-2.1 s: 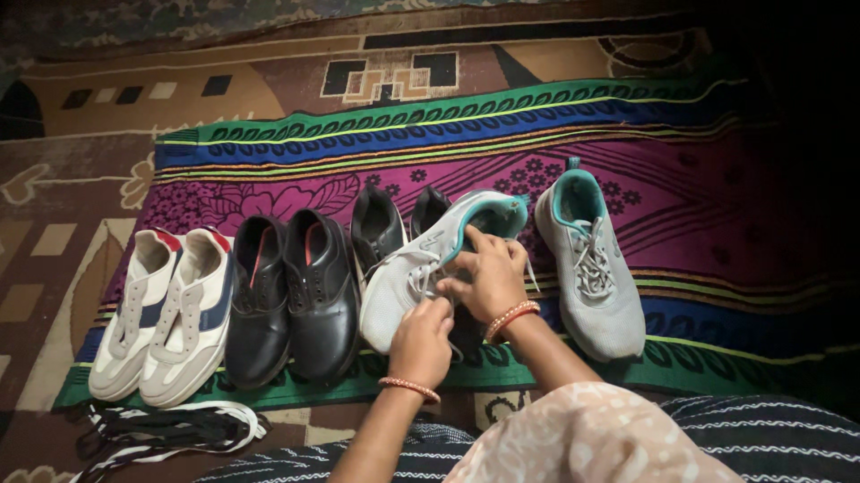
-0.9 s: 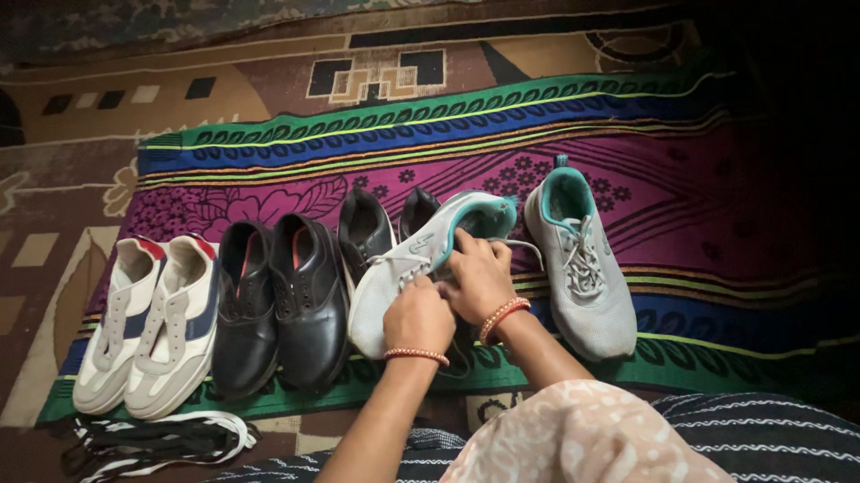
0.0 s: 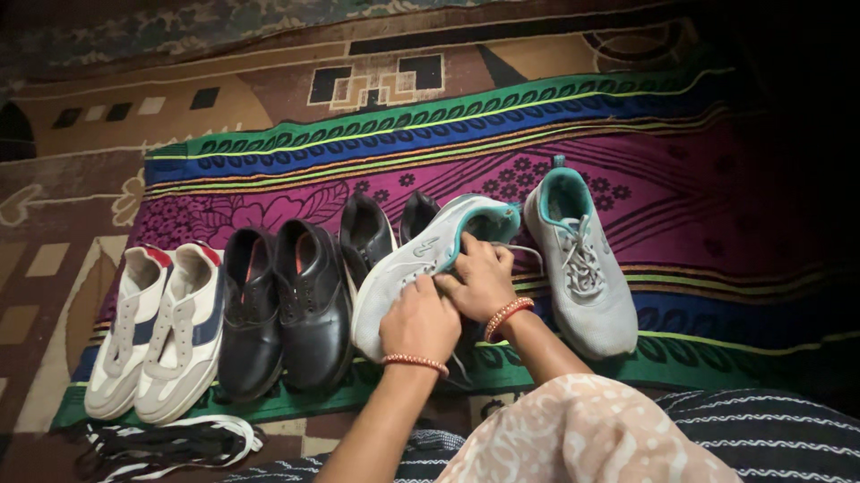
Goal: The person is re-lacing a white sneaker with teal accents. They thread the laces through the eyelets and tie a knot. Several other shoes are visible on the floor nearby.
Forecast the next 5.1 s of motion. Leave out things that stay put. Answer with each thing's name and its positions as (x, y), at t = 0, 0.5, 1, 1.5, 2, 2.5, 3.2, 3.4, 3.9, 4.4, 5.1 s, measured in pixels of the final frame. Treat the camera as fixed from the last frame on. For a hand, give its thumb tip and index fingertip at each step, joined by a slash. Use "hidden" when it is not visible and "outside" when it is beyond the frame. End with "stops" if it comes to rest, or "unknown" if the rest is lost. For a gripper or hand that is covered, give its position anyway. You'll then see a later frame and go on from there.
light grey sneaker with teal lining: (421, 266) (421, 267) (422, 267) (418, 255) (416, 265) (406, 264) (410, 261) (411, 260) (414, 262) (416, 263) (402, 259)
light grey shoelace: (418, 275) (422, 286) (419, 284) (423, 279) (418, 283) (404, 278) (422, 279) (430, 278) (412, 283) (415, 286) (402, 284)
left hand: (443, 294)/(425, 292) (445, 309)/(441, 311) (444, 317)/(437, 316) (408, 297)/(404, 291) (423, 315)/(410, 305) (417, 314)/(413, 277) (423, 320)/(413, 278) (420, 320)/(406, 275) (387, 305)/(380, 286) (402, 298)/(395, 298) (405, 309)/(405, 286)
right hand: (438, 283)/(449, 263) (439, 282)/(445, 263) (433, 275)/(440, 264) (441, 276)/(428, 262) (436, 257)/(449, 248) (434, 284)/(432, 278) (458, 250)/(455, 264) (455, 258)/(453, 272) (440, 260)/(444, 274) (430, 270)/(455, 276) (416, 275)/(411, 260)

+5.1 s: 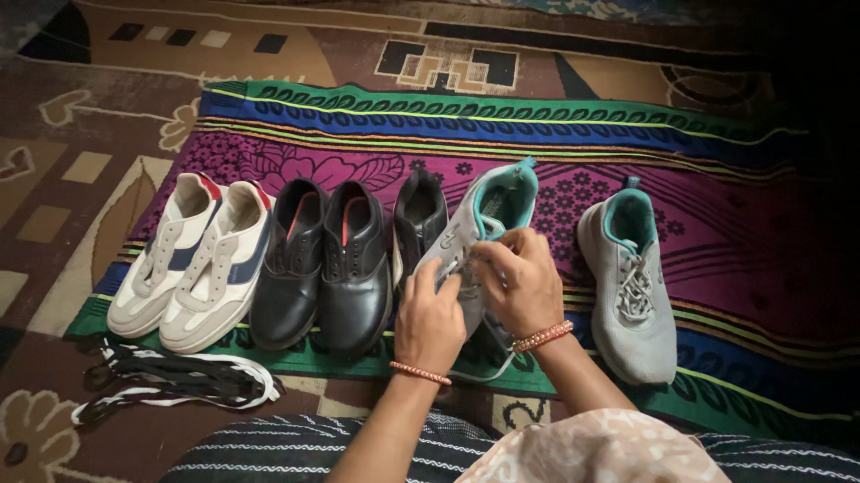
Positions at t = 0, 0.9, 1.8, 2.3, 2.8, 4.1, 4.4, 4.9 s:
light grey shoelace: (465, 272) (467, 276) (467, 278) (455, 276) (455, 276) (459, 288) (470, 299) (463, 284)
left hand: (454, 298)/(459, 275) (440, 293)/(446, 250) (452, 297)/(443, 267) (453, 280)/(443, 285) (460, 288)/(454, 291) (474, 325)/(466, 327) (460, 313)/(457, 263) (440, 308)/(445, 264)
right hand: (479, 266)/(478, 250) (506, 254)/(513, 244) (480, 296)/(481, 282) (480, 303)/(464, 294) (486, 282)/(464, 266) (481, 287)/(455, 255) (472, 286)/(458, 255) (484, 269)/(475, 264)

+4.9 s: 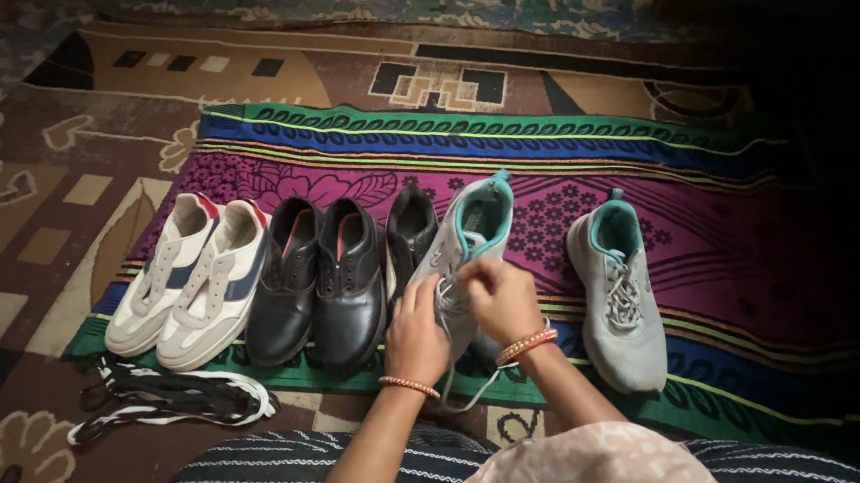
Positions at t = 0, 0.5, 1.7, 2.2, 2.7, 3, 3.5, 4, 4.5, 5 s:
light grey sneaker with teal lining: (462, 258) (458, 263) (455, 264) (453, 268) (447, 271) (450, 268) (462, 271) (466, 269) stops
light grey shoelace: (451, 295) (450, 289) (447, 291) (454, 292) (457, 295) (449, 286) (445, 275) (453, 274) (450, 274) (459, 289)
left hand: (430, 319)/(435, 275) (433, 321)/(437, 286) (446, 307)/(442, 308) (461, 321)/(457, 328) (449, 307)/(438, 319) (440, 299)/(437, 298) (457, 308)/(458, 308) (458, 314)/(451, 316) (469, 304)/(465, 298) (467, 345)/(463, 348)
right hand: (473, 280)/(464, 276) (450, 301)/(459, 298) (459, 294)/(455, 306) (462, 302)/(460, 301) (454, 339)/(448, 331) (450, 321)/(439, 316) (473, 270)/(442, 287) (478, 267)/(442, 271) (468, 274)/(445, 278) (474, 273)/(439, 277)

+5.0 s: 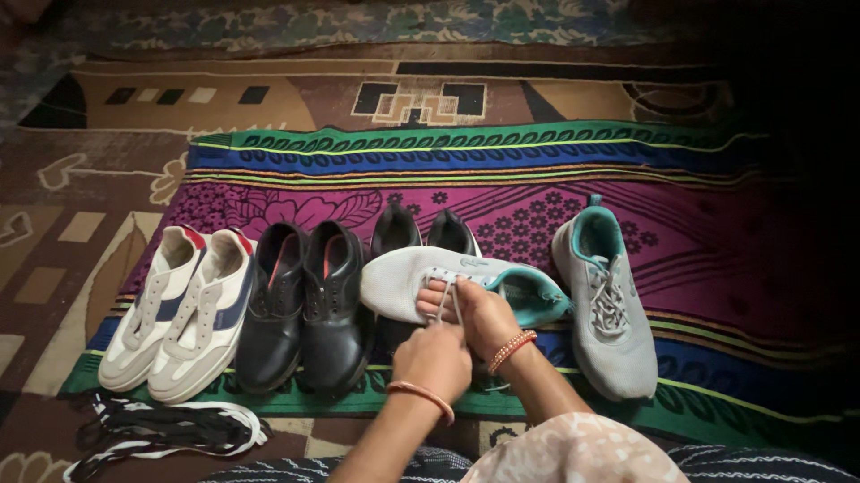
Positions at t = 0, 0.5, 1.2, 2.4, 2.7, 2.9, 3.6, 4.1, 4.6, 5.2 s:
light grey shoelace: (446, 295) (446, 298) (445, 301) (417, 268) (431, 280) (441, 284) (430, 280) (437, 292) stops
left hand: (457, 351)/(454, 353) (430, 294)/(420, 300) (430, 281)/(434, 294) (440, 306)/(432, 308) (447, 349)/(446, 334) (444, 358)/(443, 352) (434, 294)/(431, 303) (448, 331)/(441, 327) (446, 329)/(433, 328) (459, 354)/(453, 347)
right hand: (460, 278)/(427, 284) (457, 280)/(424, 286) (454, 285)/(421, 295) (437, 342)/(426, 342) (450, 293)/(428, 308) (450, 294)/(431, 309) (433, 330)/(430, 333) (455, 298)/(432, 318) (451, 295)/(434, 319) (449, 298)/(429, 324)

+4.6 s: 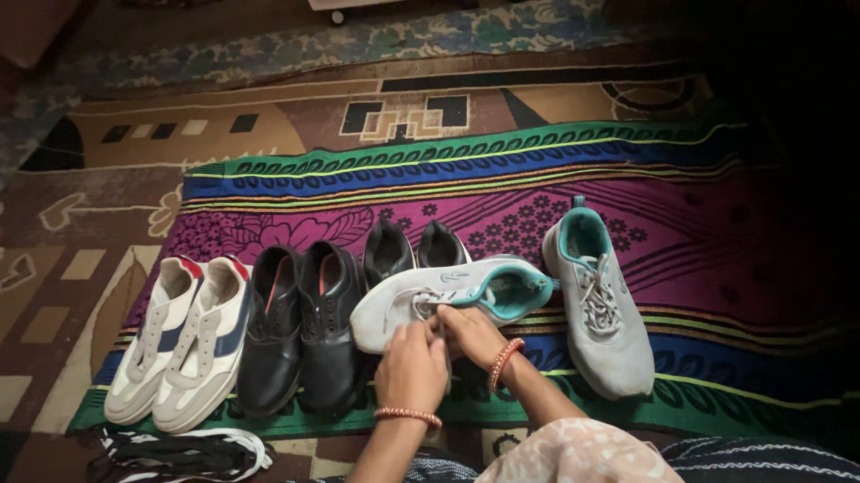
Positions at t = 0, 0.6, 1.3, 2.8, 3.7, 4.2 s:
left hand: (439, 341)/(426, 341) (454, 365)/(448, 358) (438, 322)/(431, 319) (439, 331)/(437, 324) (434, 318)/(428, 318) (443, 334)/(438, 330)
right hand: (444, 305)/(428, 330) (442, 309)/(424, 336) (449, 309)/(440, 335) (450, 297)/(427, 323) (440, 304)/(443, 313) (449, 302)/(440, 301)

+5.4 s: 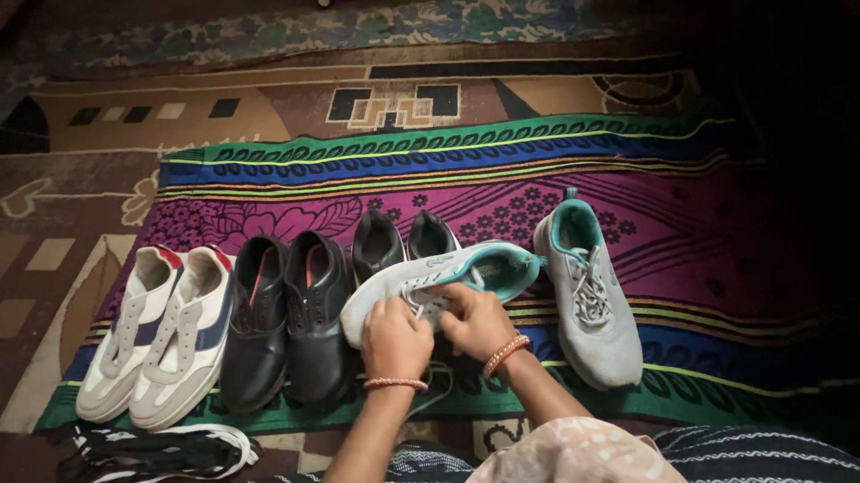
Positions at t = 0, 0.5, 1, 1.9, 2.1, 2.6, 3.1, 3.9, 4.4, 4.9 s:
light grey shoelace: (419, 303) (418, 307) (422, 302) (390, 280) (391, 279) (410, 291) (409, 289) (399, 279) (405, 298) (405, 306)
left hand: (417, 314)/(407, 315) (370, 265)/(348, 237) (415, 320)/(417, 302) (426, 321)/(426, 309) (418, 323)/(425, 312) (414, 332)/(415, 320) (420, 333)/(430, 321) (433, 329)/(433, 326) (420, 336)/(413, 330) (426, 340)/(407, 322)
right hand: (445, 316)/(429, 292) (438, 327)/(432, 295) (435, 328)/(440, 301) (435, 327)/(440, 305) (437, 316)/(439, 304) (440, 312)/(442, 306) (439, 313)/(437, 304) (438, 316)/(441, 304) (437, 326)/(425, 305) (437, 299)/(444, 303)

